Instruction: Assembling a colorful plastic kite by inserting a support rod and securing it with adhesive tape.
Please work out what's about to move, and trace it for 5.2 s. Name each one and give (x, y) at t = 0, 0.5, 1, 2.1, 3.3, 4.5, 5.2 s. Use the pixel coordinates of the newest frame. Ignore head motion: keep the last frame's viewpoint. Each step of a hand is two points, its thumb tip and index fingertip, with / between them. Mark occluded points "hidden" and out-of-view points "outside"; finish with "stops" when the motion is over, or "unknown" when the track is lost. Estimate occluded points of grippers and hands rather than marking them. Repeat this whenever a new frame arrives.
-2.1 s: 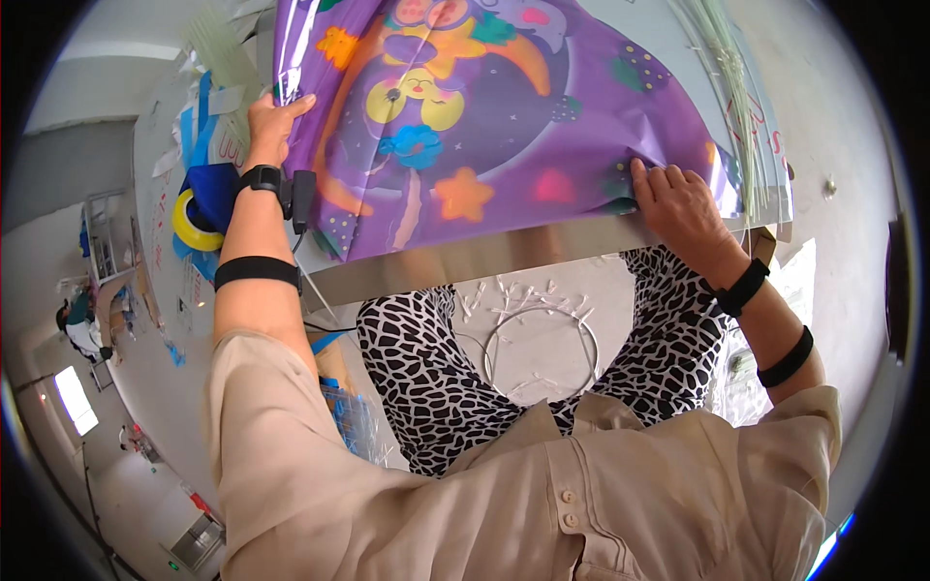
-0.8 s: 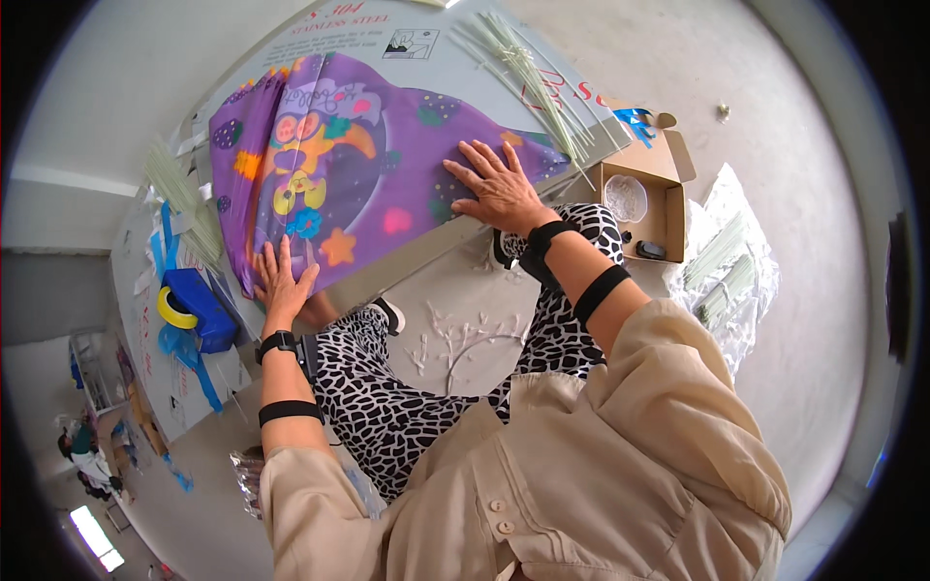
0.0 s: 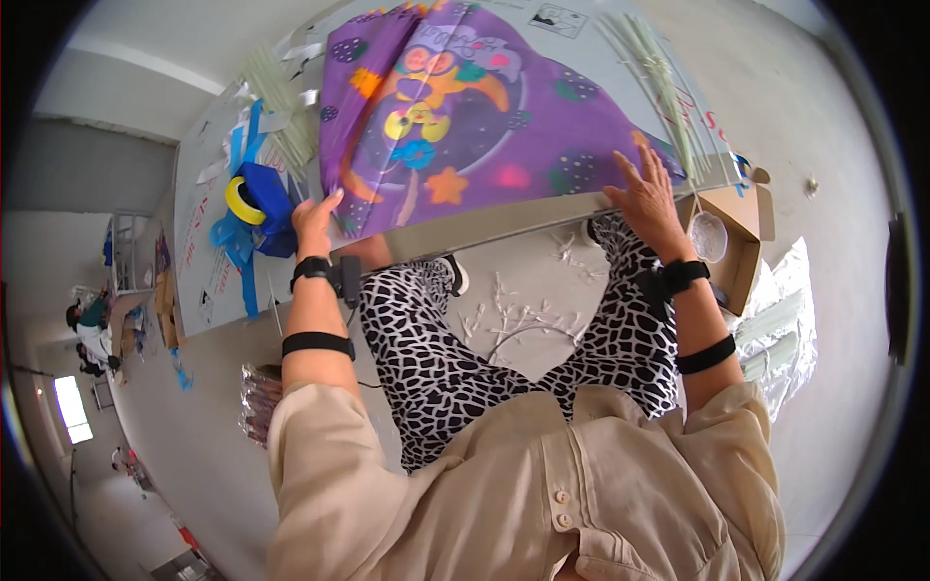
purple printed kite sheet: (472, 123) (476, 126) (455, 141) (457, 138) (452, 137) (452, 137) (455, 147)
thin white support rod: hidden hidden hidden (675, 115) (598, 147) (539, 183) (522, 195)
left hand: (337, 192)/(320, 201) (357, 186)/(343, 187) (329, 202)/(315, 211) (441, 242)/(423, 195) (488, 225)/(486, 215) (453, 218)/(453, 209) (332, 203)/(317, 209)
right hand: (610, 190)/(620, 152) (612, 179)/(619, 138) (590, 178)/(595, 134) (676, 160)/(679, 159) (593, 183)/(594, 189) (580, 174)/(570, 160) (579, 175)/(574, 158)

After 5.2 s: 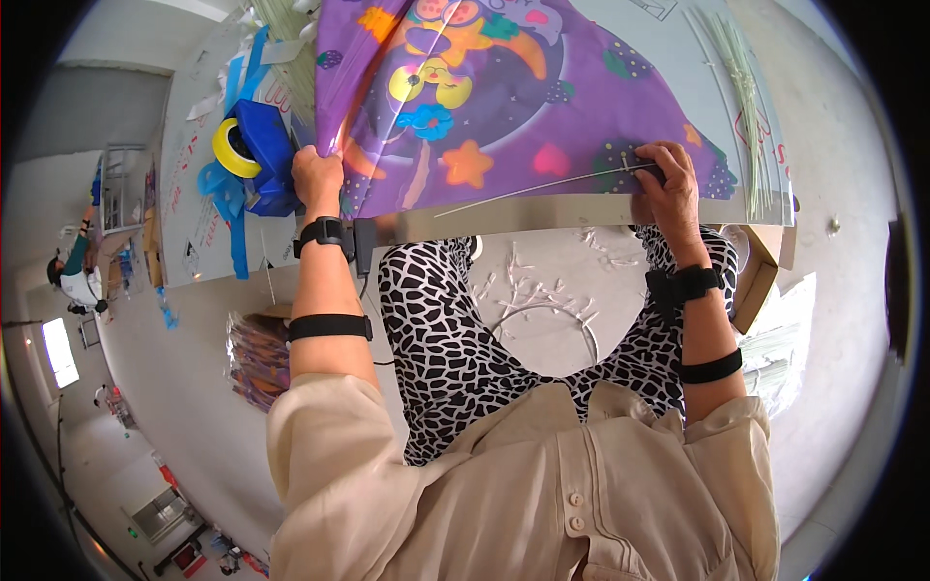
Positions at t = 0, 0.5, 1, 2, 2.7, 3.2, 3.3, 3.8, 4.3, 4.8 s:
thin white support rod: (574, 179) (562, 180) (589, 179) (610, 180) (598, 178) (590, 177) (591, 177) (584, 177) (588, 177) (593, 175)
left hand: (342, 151)/(322, 157) (324, 154)/(308, 156) (471, 209)/(463, 199) (508, 187)/(509, 184) (511, 184)/(514, 183) (505, 186)/(512, 181) (504, 189)/(512, 182) (514, 185)/(517, 181) (524, 186)/(527, 177) (508, 184)/(513, 180)
right hand: (643, 173)/(642, 153) (622, 175)/(626, 160) (618, 174)/(622, 168) (598, 183)/(599, 179) (598, 178)/(601, 176) (597, 178)/(598, 174) (596, 178)/(598, 174) (596, 178)/(598, 173) (604, 179)/(602, 173) (592, 177)/(594, 174)

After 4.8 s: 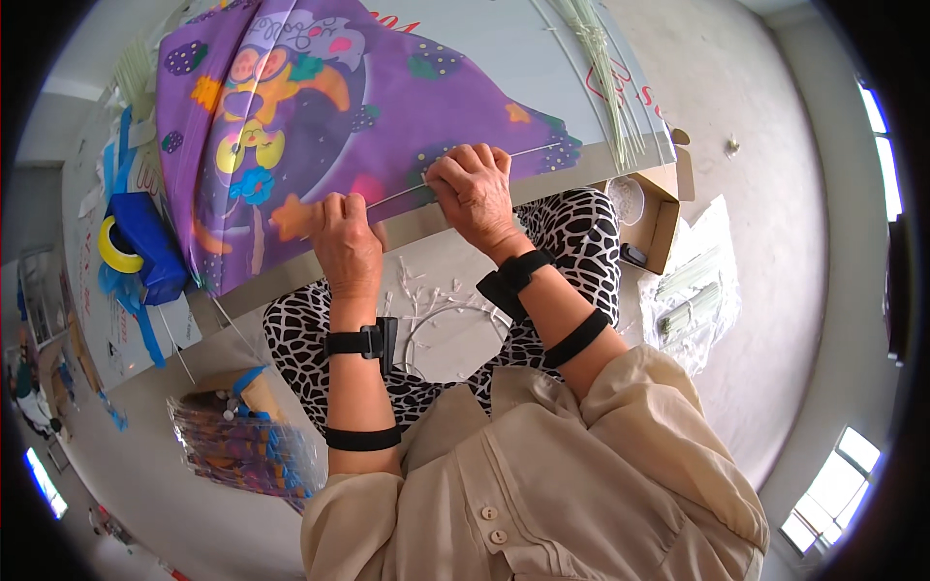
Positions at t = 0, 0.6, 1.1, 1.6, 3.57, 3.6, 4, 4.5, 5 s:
thin white spare rod: hidden hidden hidden hidden (249, 359) (248, 361) (251, 359) (216, 298) (222, 245)
long strip of clear tape: hidden hidden hidden hidden (146, 288) (155, 306) (264, 386) (254, 381) (252, 366)
left hand: (356, 213)/(358, 209) (362, 213)/(364, 208) (363, 211)/(366, 204) (357, 215)/(360, 205) (143, 294)/(144, 321) (153, 303)/(156, 334) (339, 456)/(347, 460) (335, 470)/(339, 477) (340, 472)/(341, 475)
right hand: (436, 181)/(437, 178) (440, 180)/(439, 178) (441, 179)/(439, 174) (443, 178)/(439, 174) (244, 362)/(250, 368) (244, 359)/(249, 364) (238, 355)/(245, 361) (223, 308)/(233, 317) (208, 241)/(212, 230)

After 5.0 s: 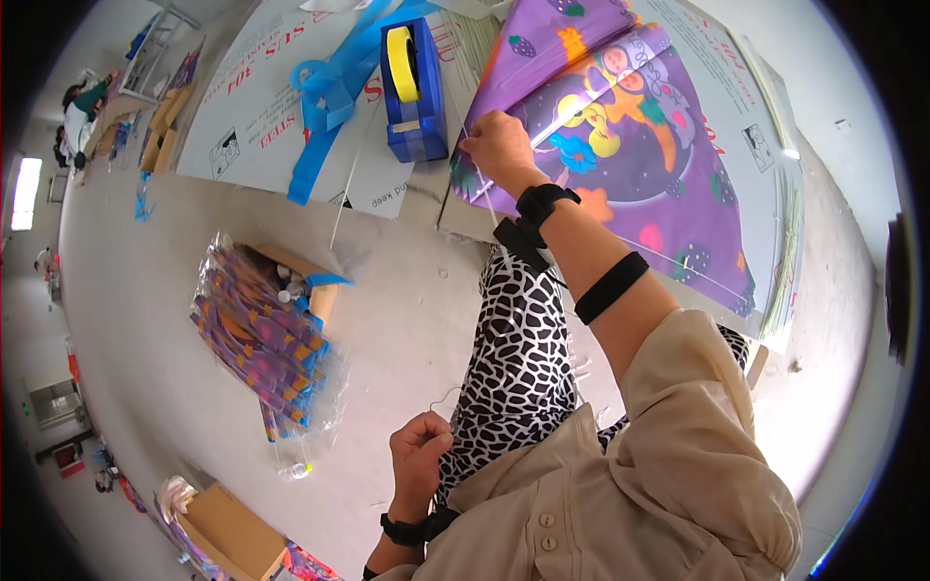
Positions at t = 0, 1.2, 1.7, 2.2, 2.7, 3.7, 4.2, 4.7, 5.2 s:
long strip of clear tape: (432, 283) (423, 285) (404, 299) (662, 337) (687, 308) (682, 276) (681, 269) (679, 267) (676, 264)
left hand: (448, 438)/(445, 441) (434, 446)/(432, 452) (411, 452)/(407, 454) (458, 401)/(457, 394) (521, 275)/(532, 266) (526, 244)/(527, 235) (549, 213)/(543, 215) stops
right hand: (467, 144)/(474, 139) (415, 138)/(424, 147) (408, 166)/(413, 165) (773, 294)/(773, 296) (749, 333)/(749, 335) (741, 308)/(738, 308) (738, 299)/(737, 298) stops

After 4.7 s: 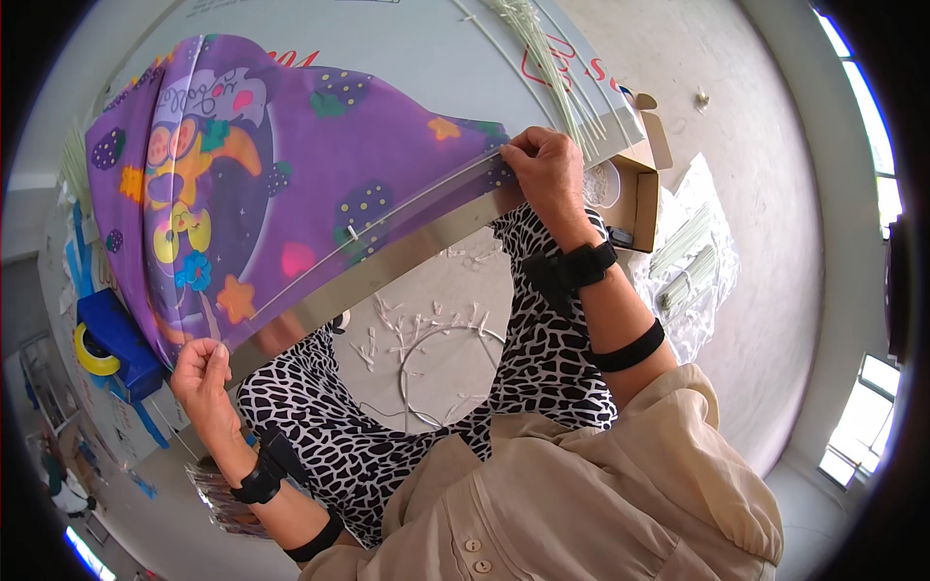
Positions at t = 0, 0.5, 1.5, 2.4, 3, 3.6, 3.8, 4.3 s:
left hand: (220, 344)/(218, 349) (225, 337)/(223, 343) (254, 314)/(247, 322) (253, 310)/(244, 317) (247, 314)/(239, 322) (248, 336)/(217, 327) (145, 400)/(147, 400) (126, 364)/(126, 366)

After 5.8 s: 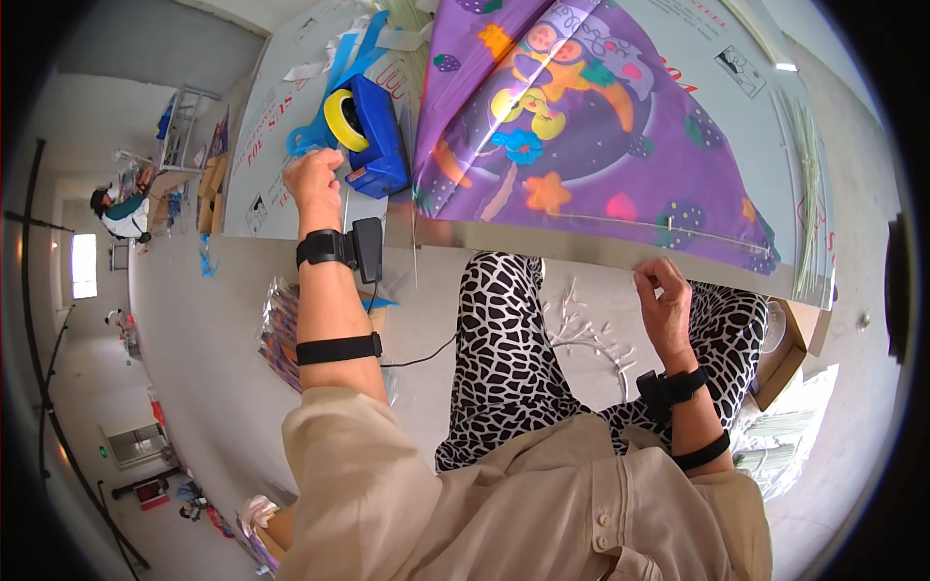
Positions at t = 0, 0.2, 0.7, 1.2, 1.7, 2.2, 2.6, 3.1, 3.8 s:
short piece of clear tape: (344, 163) (350, 179) (441, 204) (660, 209) (659, 206) (660, 208) (659, 208) (661, 204) (661, 225)
left hand: (336, 153)/(326, 151) (347, 177)/(337, 179) (447, 215)/(431, 205) (656, 228)/(648, 201) (657, 231)/(649, 202) (658, 233)/(651, 206) (658, 235)/(652, 207) (649, 230)/(658, 186) (637, 234)/(642, 222)
right hand: (642, 277)/(647, 279) (643, 275)/(648, 277) (673, 286)/(679, 283) (697, 235)/(697, 231) (687, 235)/(696, 236) (687, 236)/(695, 236) (677, 237)/(694, 232) (675, 235)/(695, 226) (682, 258)/(679, 222)

